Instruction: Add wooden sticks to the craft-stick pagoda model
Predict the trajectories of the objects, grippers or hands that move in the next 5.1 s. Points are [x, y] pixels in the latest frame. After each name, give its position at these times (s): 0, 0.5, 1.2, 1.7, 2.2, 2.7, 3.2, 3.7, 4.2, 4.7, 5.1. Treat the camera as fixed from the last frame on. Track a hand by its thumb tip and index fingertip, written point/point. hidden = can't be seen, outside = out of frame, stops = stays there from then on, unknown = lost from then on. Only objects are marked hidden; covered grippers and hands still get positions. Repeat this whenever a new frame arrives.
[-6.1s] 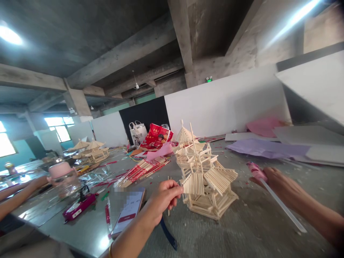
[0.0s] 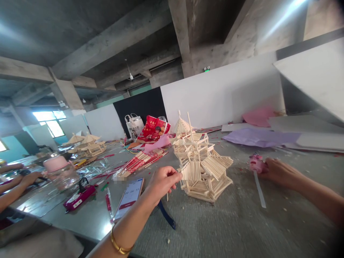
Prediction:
short wooden stick: [184, 168] [183, 169] [182, 172] [182, 174] [180, 178] [178, 179] [180, 178] [179, 180] [182, 170] stops
left hand: [181, 175]/[179, 181] [180, 176]/[178, 181] [179, 182]/[176, 184] [178, 181]/[176, 184] [178, 182]/[174, 184] [177, 180]/[172, 182] [178, 180]/[174, 182] [176, 183]/[173, 184] [178, 176]/[175, 178] [183, 177]/[178, 180] [183, 177]/[179, 181]

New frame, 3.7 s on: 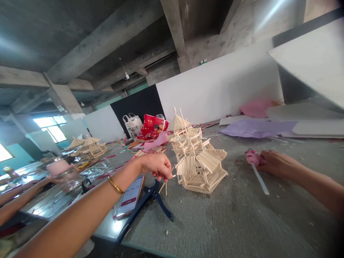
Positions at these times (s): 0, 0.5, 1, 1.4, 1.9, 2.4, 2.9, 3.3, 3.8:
short wooden stick: [174, 176] [177, 165] stops
left hand: [171, 178]/[168, 179] [173, 171]/[170, 174] [178, 172]/[174, 176] stops

